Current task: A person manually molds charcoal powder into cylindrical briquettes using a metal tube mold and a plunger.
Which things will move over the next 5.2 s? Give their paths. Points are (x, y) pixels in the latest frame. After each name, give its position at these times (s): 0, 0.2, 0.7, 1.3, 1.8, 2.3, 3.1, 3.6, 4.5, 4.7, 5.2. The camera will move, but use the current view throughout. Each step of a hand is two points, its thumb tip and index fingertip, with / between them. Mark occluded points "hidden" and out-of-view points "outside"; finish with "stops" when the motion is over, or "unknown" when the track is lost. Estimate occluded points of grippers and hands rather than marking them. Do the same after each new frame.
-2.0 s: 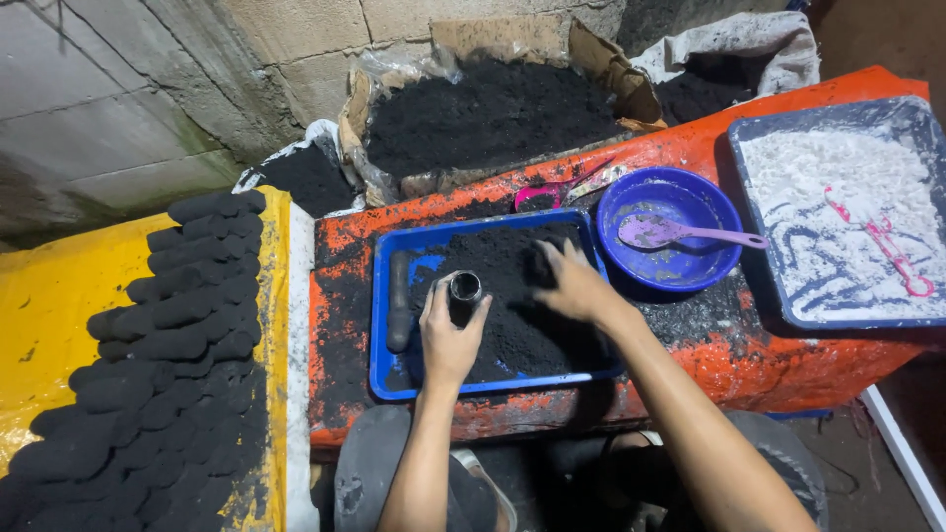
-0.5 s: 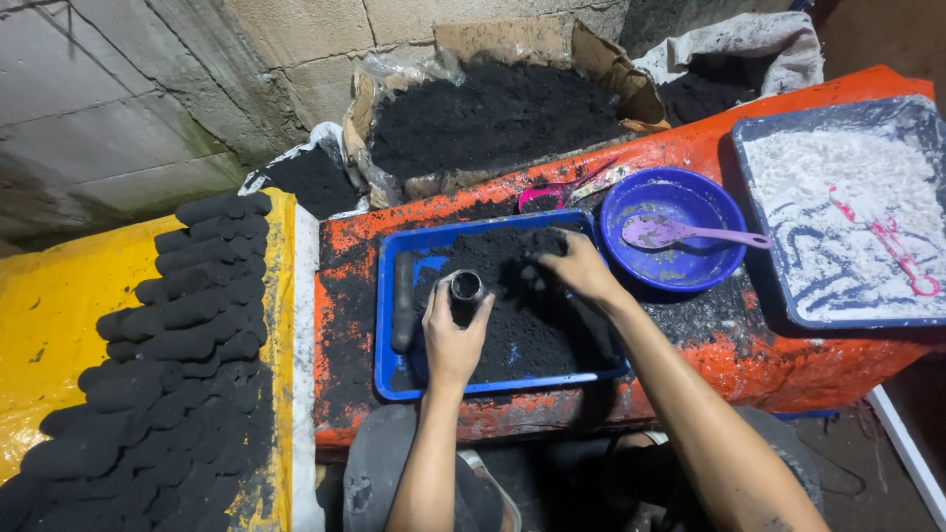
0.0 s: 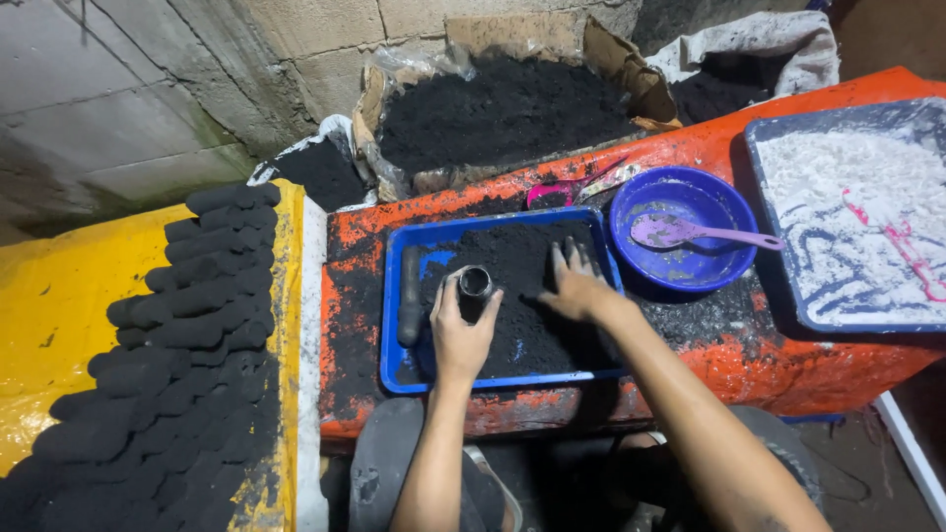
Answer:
metal tube mold: (473, 291) (469, 292) (459, 286) (472, 287) (470, 286) (468, 287) (470, 286) (468, 286) (461, 272) (470, 275) (475, 276)
left hand: (498, 293)/(470, 273) (495, 287)/(465, 271) (485, 285)/(456, 270) (498, 285)/(468, 270) (496, 285)/(468, 272) (492, 285)/(465, 272) (496, 286)/(469, 271) (493, 286)/(465, 267) (491, 273)/(456, 254) (500, 275)/(467, 256) (501, 278)/(470, 259)
right hand: (540, 298)/(556, 247) (477, 319)/(495, 262) (529, 276)/(526, 263) (547, 237)/(542, 245) (543, 252)/(545, 227) (513, 349)/(510, 262) (540, 260)/(542, 253) (570, 348)/(552, 273) (510, 270)/(511, 263) (528, 263)/(529, 261) (548, 274)/(553, 267)

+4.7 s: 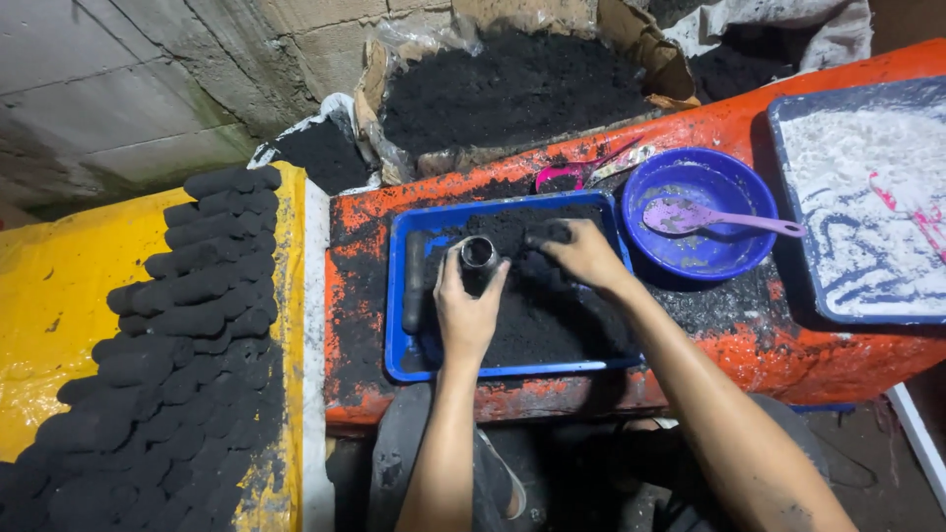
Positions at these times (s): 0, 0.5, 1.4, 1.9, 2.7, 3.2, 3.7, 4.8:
metal tube mold: (476, 263) (481, 264) (456, 268) (456, 269) (451, 282) (447, 279) (456, 275) (458, 273)
left hand: (507, 263)/(473, 243) (508, 266)/(476, 246) (489, 265)/(457, 252) (490, 266)/(462, 254) (485, 280)/(459, 268) (485, 274)/(459, 263) (480, 276)/(447, 258) (487, 273)/(449, 255)
right hand: (536, 249)/(537, 247) (556, 261)/(562, 253) (535, 245)/(529, 254) (540, 255)/(548, 232) (538, 261)/(538, 252) (524, 284)/(552, 224) (508, 334)/(480, 306) (578, 265)/(576, 247)

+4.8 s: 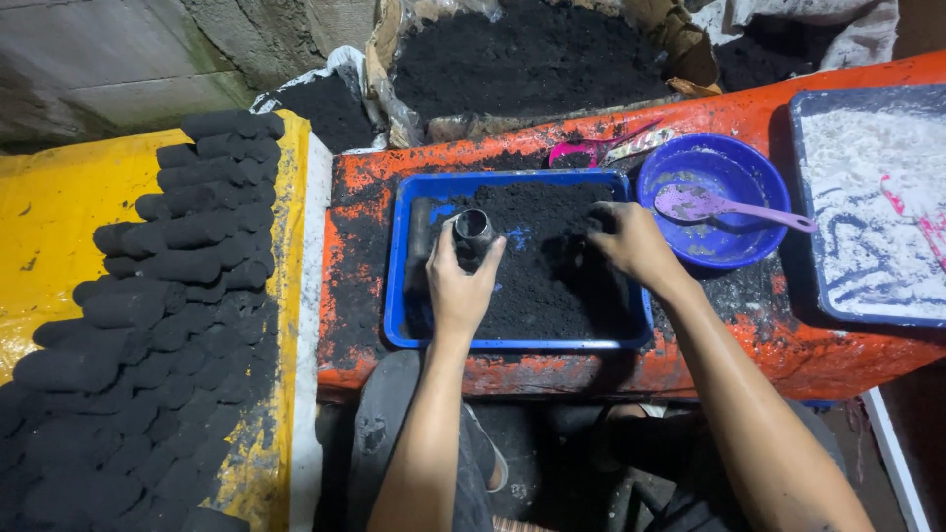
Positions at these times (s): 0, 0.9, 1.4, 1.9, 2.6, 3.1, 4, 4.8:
metal tube mold: (471, 236) (483, 236) (480, 236) (482, 236) (492, 234) (532, 254) (503, 246) (528, 253)
left hand: (501, 239)/(463, 217) (512, 241)/(479, 217) (509, 240)/(479, 220) (511, 239)/(480, 218) (517, 241)/(488, 221) (552, 270)/(528, 239) (523, 260)/(495, 238) (546, 269)/(516, 243)
right hand: (590, 240)/(589, 222) (566, 294)/(561, 269) (593, 315)/(586, 303) (534, 332)/(509, 265) (564, 190)/(546, 198) (586, 163)/(570, 177) (541, 281)/(545, 216) (568, 190)/(569, 182)

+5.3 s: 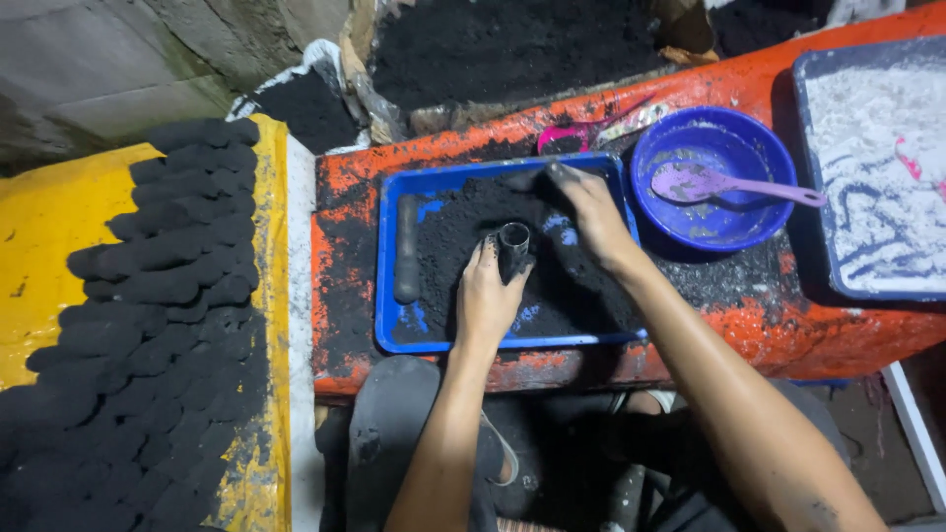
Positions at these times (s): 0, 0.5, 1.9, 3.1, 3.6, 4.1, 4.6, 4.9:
metal tube mold: (513, 247) (495, 244) (502, 248) (500, 246) (511, 251) (480, 242) (469, 241) (470, 242)
left hand: (527, 266)/(495, 236) (516, 257)/(477, 235) (514, 268)/(486, 238) (520, 262)/(484, 238) (521, 264)/(493, 236) (497, 256)/(464, 234) (489, 251)/(451, 232) (491, 251)/(455, 235)
right hand: (546, 179)/(526, 173) (588, 327)/(574, 283) (508, 172)/(495, 185) (575, 215)/(565, 215) (550, 142)/(533, 170) (526, 250)/(529, 211) (546, 333)/(543, 323) (560, 326)/(552, 285)

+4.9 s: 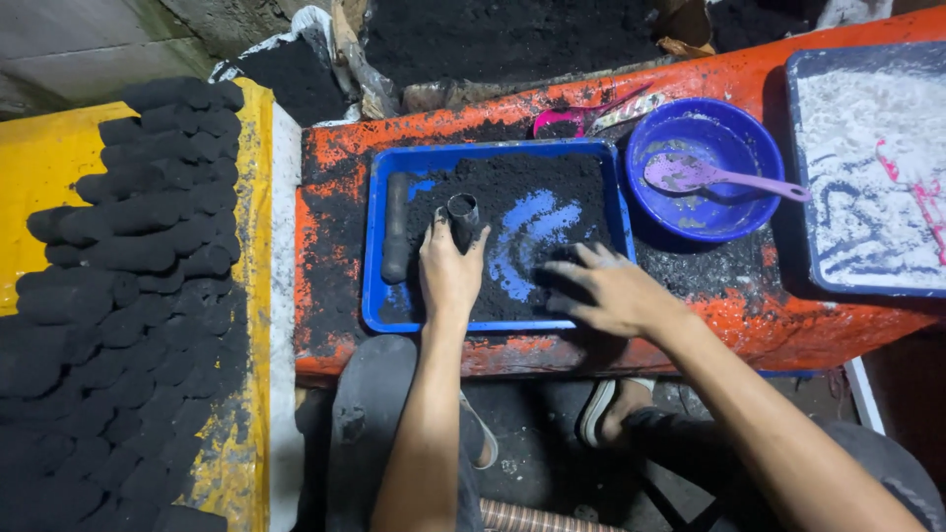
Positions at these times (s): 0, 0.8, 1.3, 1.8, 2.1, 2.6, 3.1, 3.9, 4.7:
metal tube mold: (463, 219) (498, 230) (503, 237) stops
left hand: (483, 229)/(446, 211) (520, 245)/(484, 218) (513, 255)/(489, 218) (514, 250)/(486, 220) (509, 260)/(487, 218) (511, 254)/(484, 223) (509, 252)/(482, 223) (494, 261)/(488, 226) (503, 260)/(486, 223)
right hand: (551, 307)/(544, 266) (569, 205)/(562, 201) (527, 114)/(516, 145) (532, 147)/(534, 161) (497, 260)/(493, 226) (509, 256)/(495, 222) (523, 240)/(514, 209) (537, 273)/(535, 250) (561, 253)/(532, 225)

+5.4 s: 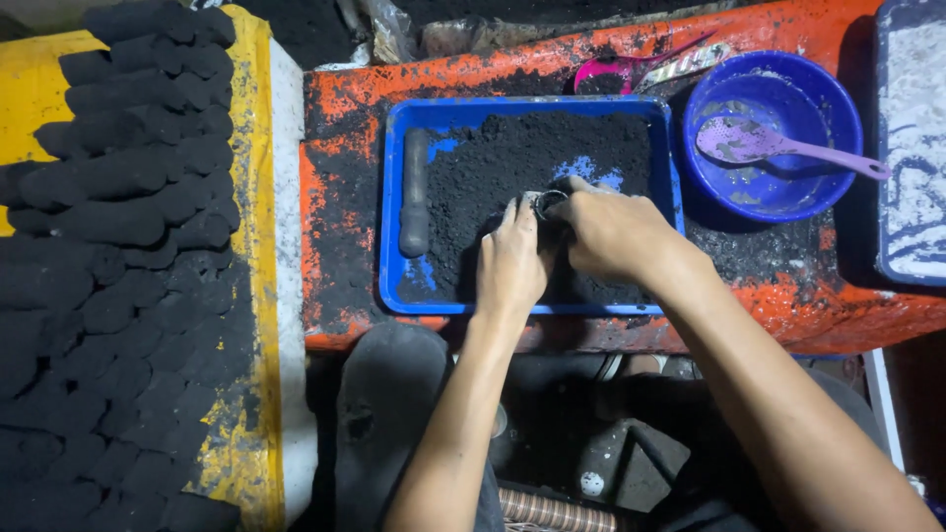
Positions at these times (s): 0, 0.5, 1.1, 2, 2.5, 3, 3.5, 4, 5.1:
dark cylindrical plunger: (414, 194) (414, 194) (414, 194) (414, 194) (414, 194) (414, 194) (414, 194) (413, 182) (597, 180)
left hand: (533, 243)/(527, 198) (541, 241)/(528, 197) (543, 243)/(538, 199) (528, 244)/(533, 196) (533, 237)/(531, 190) (545, 235)/(536, 191) (548, 236)/(534, 195) (559, 239)/(535, 195) (550, 249)/(535, 206)
right hand: (572, 257)/(574, 233) (593, 220)/(554, 202) (570, 247)/(582, 232) (567, 243)/(570, 221) (595, 242)/(568, 203) (583, 228)/(600, 213) (562, 166)/(543, 109) (430, 249)/(394, 192) (635, 177)/(653, 100)

